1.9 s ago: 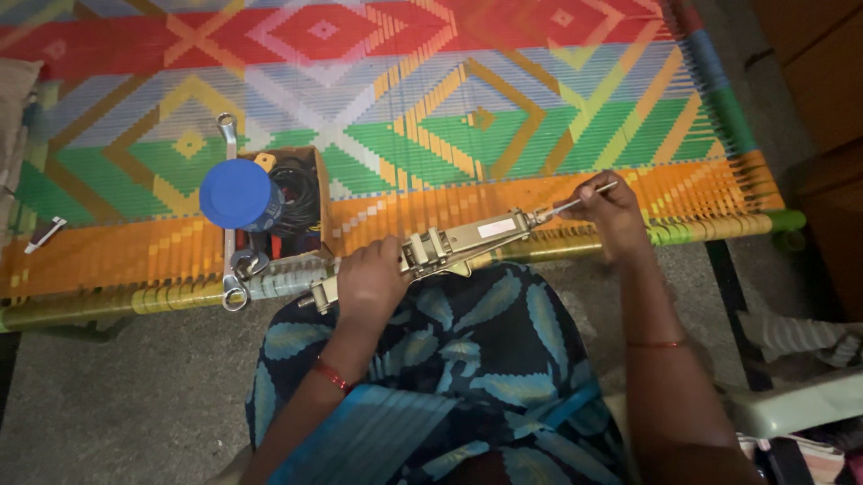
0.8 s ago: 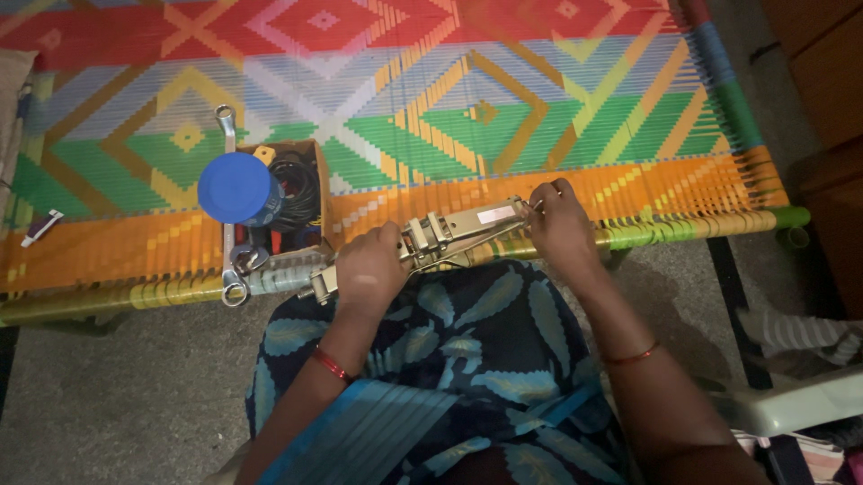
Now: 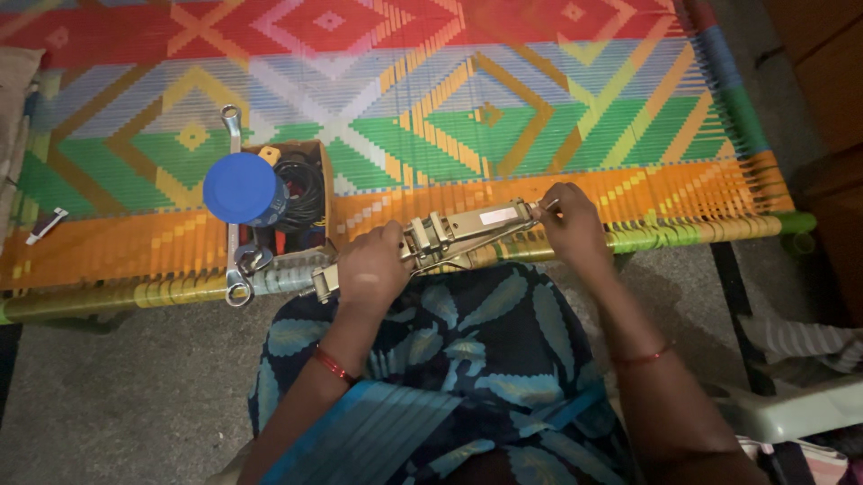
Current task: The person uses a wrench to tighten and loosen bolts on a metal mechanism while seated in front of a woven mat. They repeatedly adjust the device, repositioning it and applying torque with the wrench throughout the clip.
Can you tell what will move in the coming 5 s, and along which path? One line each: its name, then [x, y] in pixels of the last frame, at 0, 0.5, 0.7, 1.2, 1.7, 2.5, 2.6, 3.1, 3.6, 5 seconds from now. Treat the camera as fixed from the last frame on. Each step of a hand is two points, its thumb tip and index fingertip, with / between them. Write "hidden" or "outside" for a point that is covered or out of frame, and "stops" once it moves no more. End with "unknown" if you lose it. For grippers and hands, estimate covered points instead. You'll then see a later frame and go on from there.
small open-ended wrench: [547, 209] [577, 192] [584, 186] [557, 195] [551, 197] [601, 191] [588, 196] [560, 207] [556, 207] hidden
right hand: [534, 210]/[542, 210] [576, 188]/[581, 187] [592, 177]/[598, 177] [546, 190]/[557, 183] [533, 197]/[541, 191] [618, 170]/[616, 174] [604, 179]/[605, 181] [562, 196]/[565, 192] [560, 199]/[562, 195] [480, 233]/[486, 202]

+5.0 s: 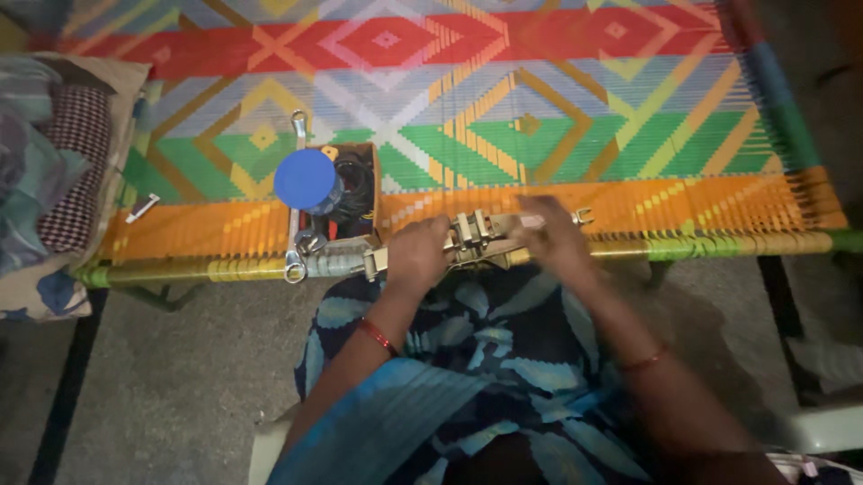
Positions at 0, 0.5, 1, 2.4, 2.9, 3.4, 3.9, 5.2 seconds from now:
small open-ended wrench: hidden hidden hidden hidden hidden [624, 239] [617, 239] [616, 222]
left hand: [453, 253]/[442, 233] [494, 283]/[494, 252] outside [427, 236]/[425, 195] [440, 259]/[430, 219] [434, 259]/[431, 222] [416, 253]/[431, 222] [418, 248]/[432, 223]
right hand: [517, 232]/[524, 203] [500, 248]/[496, 221] [495, 254]/[500, 221] [500, 250]/[505, 205] [573, 215]/[583, 182] [625, 217]/[654, 212] [615, 230]/[652, 222] [600, 225]/[620, 211]

